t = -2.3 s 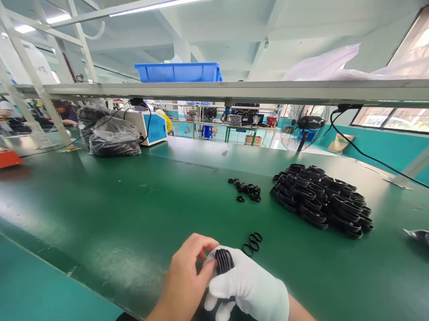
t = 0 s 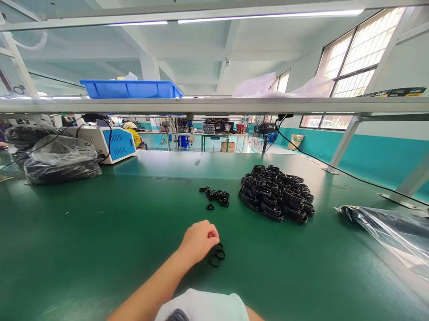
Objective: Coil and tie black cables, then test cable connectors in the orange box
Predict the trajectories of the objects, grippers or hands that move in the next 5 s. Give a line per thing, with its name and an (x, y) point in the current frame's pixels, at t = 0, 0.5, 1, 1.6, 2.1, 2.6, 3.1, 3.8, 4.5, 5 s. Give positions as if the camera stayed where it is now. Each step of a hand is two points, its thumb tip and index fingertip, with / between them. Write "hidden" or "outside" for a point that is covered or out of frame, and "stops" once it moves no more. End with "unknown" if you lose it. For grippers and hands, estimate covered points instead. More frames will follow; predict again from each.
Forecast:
coiled black cable: hidden (198, 255) (194, 270) (185, 280) (180, 277) (192, 262) (197, 269) (187, 283) (172, 280) (177, 270)
black elastic band: (219, 245) (168, 268) (169, 287) (169, 300) (171, 293) (174, 286) (176, 279) hidden hidden hidden
left hand: (219, 236)/(215, 240) (170, 263)/(167, 273) (172, 281)/(168, 294) (164, 306)/(182, 268) unknown

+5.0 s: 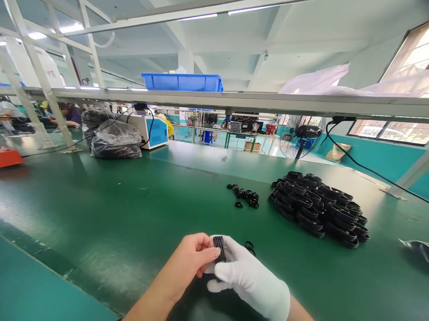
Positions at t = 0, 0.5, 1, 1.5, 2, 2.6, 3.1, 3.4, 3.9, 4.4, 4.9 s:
coiled black cable: (219, 251) (216, 259) (216, 258) (221, 266) (219, 258) (221, 250) (224, 256) (222, 262) (216, 252) (216, 254) (216, 258)
left hand: (220, 249)/(213, 256) (203, 254)/(219, 247) (206, 248)/(219, 245) (209, 243)/(223, 242) (204, 245)/(218, 245) (209, 245)/(213, 249) (208, 251)/(214, 243) (213, 253)/(220, 237) (201, 230)/(208, 225) (205, 242)/(209, 248) (207, 269)/(204, 277)
right hand: (214, 266)/(210, 246) (209, 293)/(206, 258) (208, 291)/(203, 256) (224, 267)/(208, 257) (214, 280)/(205, 252) (214, 274)/(210, 250) (226, 269)/(210, 250) (229, 254)/(201, 268) (220, 256)/(209, 248) (211, 272)/(206, 250) (212, 291)/(209, 259)

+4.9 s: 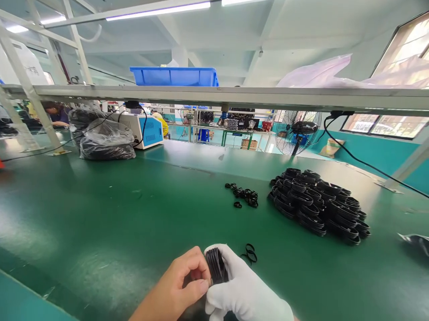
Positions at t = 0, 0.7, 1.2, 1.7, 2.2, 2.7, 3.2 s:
coiled black cable: (216, 267) (217, 263) (225, 275) (217, 269) (216, 270) (216, 269) (217, 278)
left hand: (206, 281)/(202, 290) (204, 264)/(200, 275) (197, 250)/(208, 238) (198, 256)/(211, 244) (196, 263)/(201, 245) (203, 275)/(209, 247) (201, 271)/(207, 247)
right hand: (211, 306)/(207, 268) (211, 299)/(207, 263) (231, 282)/(206, 258) (214, 301)/(202, 261) (212, 305)/(203, 263) (214, 309)/(200, 267) (218, 307)/(198, 270)

